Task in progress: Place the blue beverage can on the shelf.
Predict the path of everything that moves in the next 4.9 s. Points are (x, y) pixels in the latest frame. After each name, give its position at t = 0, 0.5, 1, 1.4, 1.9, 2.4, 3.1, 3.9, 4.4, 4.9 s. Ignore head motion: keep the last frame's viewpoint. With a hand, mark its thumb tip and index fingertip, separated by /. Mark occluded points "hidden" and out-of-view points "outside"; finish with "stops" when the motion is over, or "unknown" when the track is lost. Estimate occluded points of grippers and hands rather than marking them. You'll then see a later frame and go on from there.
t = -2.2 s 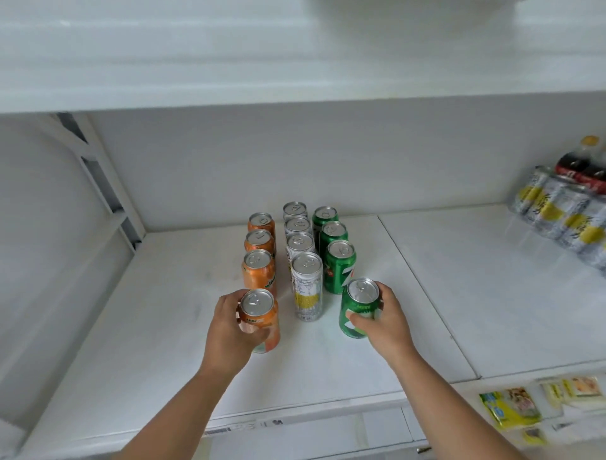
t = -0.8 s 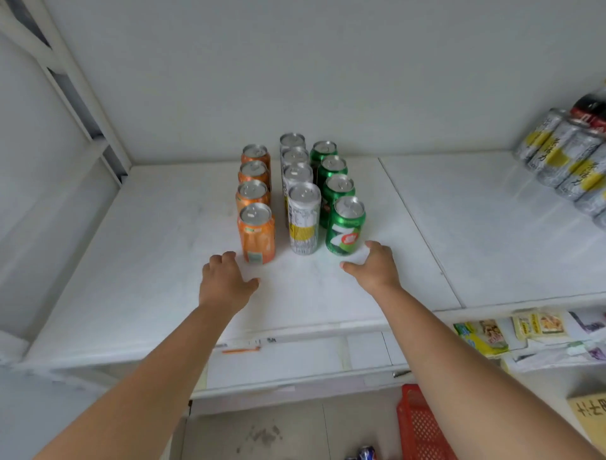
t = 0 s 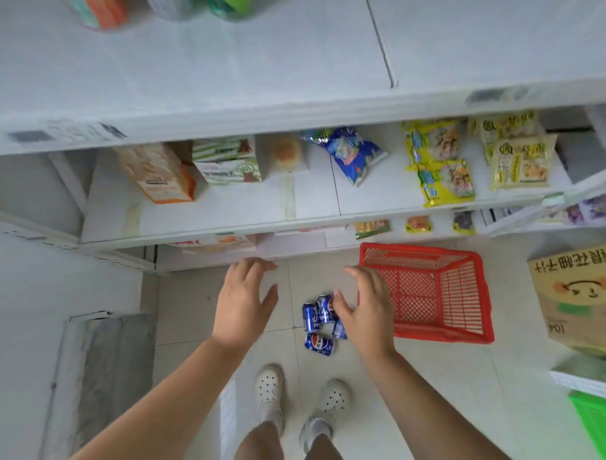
blue Pepsi can: (311, 317) (311, 317) (311, 317) (311, 316) (303, 308) (287, 300) (278, 298) (256, 306) (167, 295) hidden
blue Pepsi can: (319, 344) (319, 344) (319, 344) (316, 340) (316, 336) (305, 312) (293, 295) (289, 299) (275, 281) (247, 89)
left hand: (273, 292)/(275, 272) (297, 313)/(296, 299) (308, 317)/(299, 305) (318, 315)/(310, 311) (305, 301)/(297, 298) (284, 302)/(276, 286) (276, 306)/(270, 291) (263, 316)/(249, 301) (222, 314)/(186, 279) (129, 166)/(4, 66)
right hand: (336, 295)/(343, 275) (316, 338)/(322, 322) (318, 370)/(318, 348) (319, 359)/(317, 337) (318, 345)/(315, 325) (299, 321)/(307, 307) (288, 304)/(295, 288) (282, 313)/(292, 291) (263, 309)/(278, 262) (223, 172)/(249, 43)

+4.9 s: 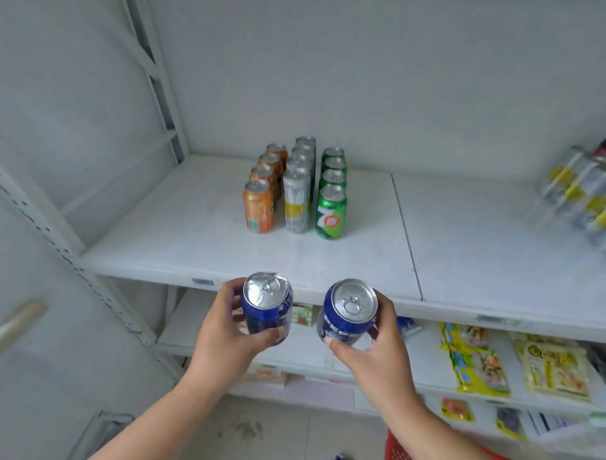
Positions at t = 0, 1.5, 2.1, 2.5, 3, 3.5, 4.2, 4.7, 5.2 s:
blue Pepsi can: (267, 307) (366, 233) (380, 191) (375, 174) (370, 164) stops
blue Pepsi can: (347, 312) (417, 248) (439, 242) (438, 236) (438, 236) (437, 236) (370, 191) (365, 182) (365, 183)
left hand: (288, 337)/(259, 288) (378, 261)/(359, 227) (388, 204)/(362, 191) (380, 188)/(358, 176) (373, 178)/(357, 166) (378, 247)/(378, 234) (300, 262)/(294, 239) stops
right hand: (324, 345)/(354, 298) (396, 266)/(424, 238) (418, 262)/(444, 233) (418, 256)/(445, 229) (417, 258)/(444, 230) (417, 255)/(443, 230) (357, 205)/(379, 187) (354, 197)/(374, 181) (349, 208)/(366, 201)

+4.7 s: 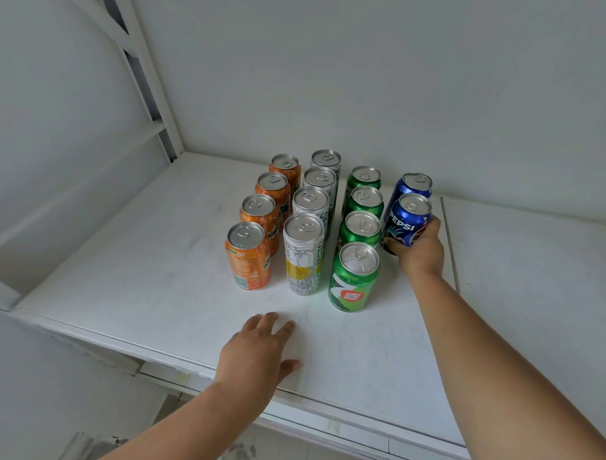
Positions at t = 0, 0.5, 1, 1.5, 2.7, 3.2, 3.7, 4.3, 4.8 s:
blue Pepsi can: hidden hidden outside outside outside outside outside outside (416, 421)
left hand: (300, 350)/(296, 306) (299, 351)/(295, 310) (298, 407)/(303, 382) outside outside outside outside outside (431, 428)/(396, 369)
right hand: (388, 241)/(419, 219) (379, 257)/(404, 246) (417, 402)/(433, 379) outside outside outside outside outside (462, 434)/(568, 452)

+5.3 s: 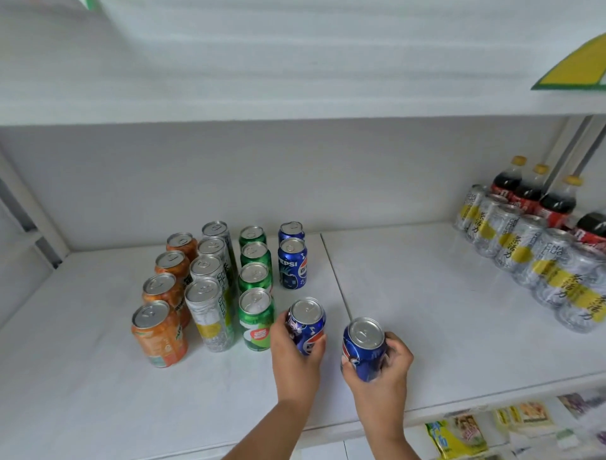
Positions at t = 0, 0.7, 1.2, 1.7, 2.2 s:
blue Pepsi can: (306, 327) (298, 284) (296, 278) (296, 285) (296, 285)
blue Pepsi can: (364, 349) (364, 346) (363, 344) (364, 346) (324, 333)
left hand: (324, 338)/(293, 310) (309, 295)/(278, 277) (308, 287)/(276, 273) (314, 364)/(304, 329) (242, 398)/(238, 358)
right hand: (337, 363)/(380, 337) (340, 363)/(379, 333) (340, 363)/(379, 332) (342, 362)/(381, 332) (308, 349)/(339, 319)

